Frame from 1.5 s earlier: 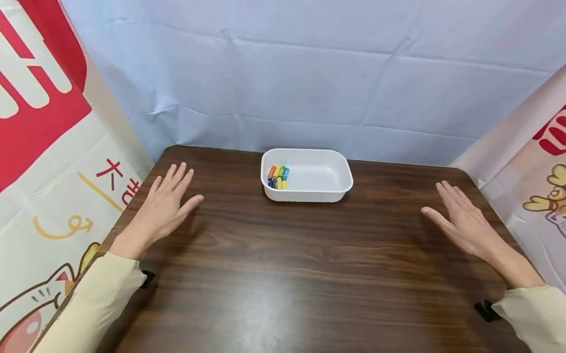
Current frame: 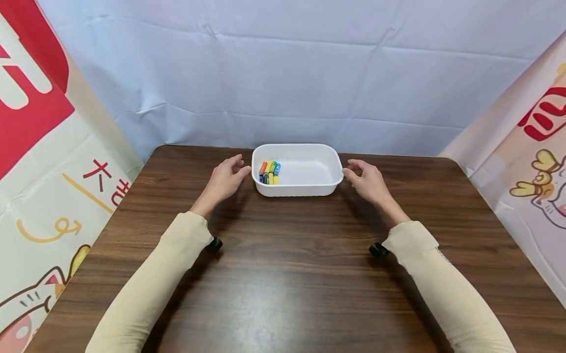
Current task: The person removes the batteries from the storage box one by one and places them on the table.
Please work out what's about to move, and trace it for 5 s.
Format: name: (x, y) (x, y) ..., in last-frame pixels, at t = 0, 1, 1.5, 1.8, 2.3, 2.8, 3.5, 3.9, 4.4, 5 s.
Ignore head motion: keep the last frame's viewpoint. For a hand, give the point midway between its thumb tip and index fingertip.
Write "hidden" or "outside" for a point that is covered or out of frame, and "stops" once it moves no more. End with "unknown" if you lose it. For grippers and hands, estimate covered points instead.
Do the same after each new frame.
white plastic storage box: (297, 170) (296, 169) (295, 171) (295, 173) (292, 179) (291, 187) (288, 203) (285, 212) (283, 221) (282, 232)
left hand: (252, 160) (262, 164) (261, 165) (261, 167) (256, 173) (252, 180) (246, 198) (243, 207) (239, 216) (236, 227)
right hand: (352, 164) (344, 166) (345, 167) (345, 169) (344, 176) (343, 186) (342, 204) (342, 214) (340, 225) (341, 236)

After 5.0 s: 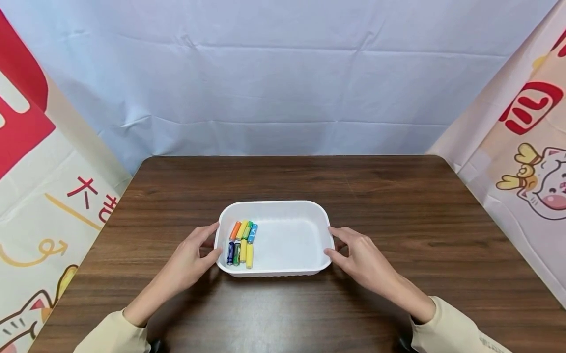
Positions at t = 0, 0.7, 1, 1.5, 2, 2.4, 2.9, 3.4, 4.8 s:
yellow battery: (249, 256) (249, 256) (249, 256) (249, 256) (249, 256) (249, 256) (248, 255) (248, 255) (357, 208)
right hand: (333, 239) (333, 240) (324, 230) (291, 228) (261, 248) (254, 256) (254, 258) (255, 259) (361, 213)

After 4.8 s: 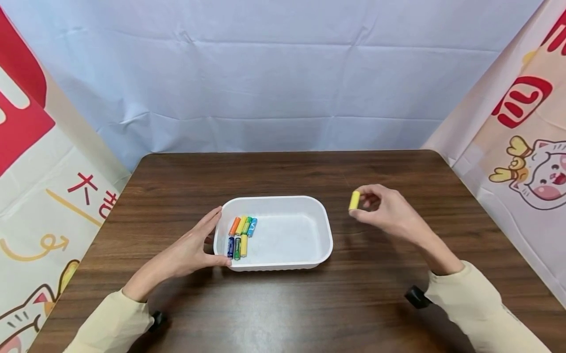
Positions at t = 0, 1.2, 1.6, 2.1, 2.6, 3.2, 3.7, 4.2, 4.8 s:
yellow battery: (355, 201) (354, 220) stops
right hand: (358, 206) (360, 221) (361, 221) (360, 220) (361, 217) (324, 199) (276, 208) (260, 225) (260, 233)

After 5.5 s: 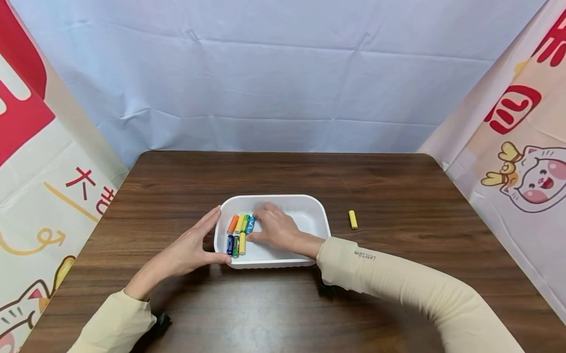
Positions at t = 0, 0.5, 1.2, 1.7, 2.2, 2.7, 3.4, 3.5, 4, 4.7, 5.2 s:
light blue battery: (250, 225) (254, 221) (320, 187) (362, 202) (362, 217) stops
right hand: (257, 227) (261, 225) (325, 192) (366, 206) (367, 218) (368, 219) (368, 219) (369, 216) (344, 200) (269, 220) (251, 243)

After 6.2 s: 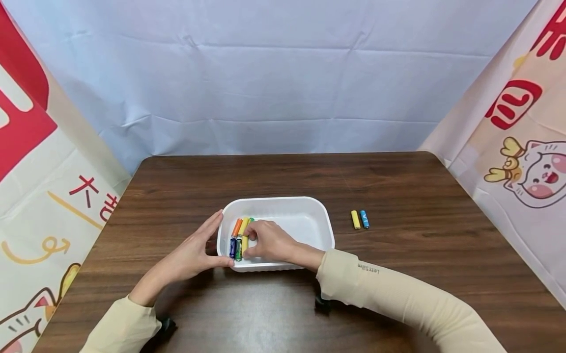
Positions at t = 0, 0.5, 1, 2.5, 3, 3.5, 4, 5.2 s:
yellow battery: (245, 246) (243, 247) (247, 244) (374, 207) (376, 217) stops
right hand: (252, 248) (250, 252) (256, 249) (379, 213) (381, 220) (380, 220) (380, 221) (367, 204)

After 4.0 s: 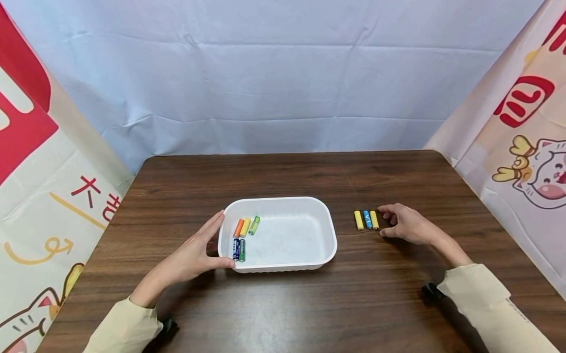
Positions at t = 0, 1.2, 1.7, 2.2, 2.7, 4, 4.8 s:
light green battery: (255, 226) (255, 226) (255, 226) (255, 226) (255, 226) (250, 227) (264, 209)
right hand: (384, 221) (370, 205) (317, 201) (278, 213) (265, 227) (258, 229) (274, 216)

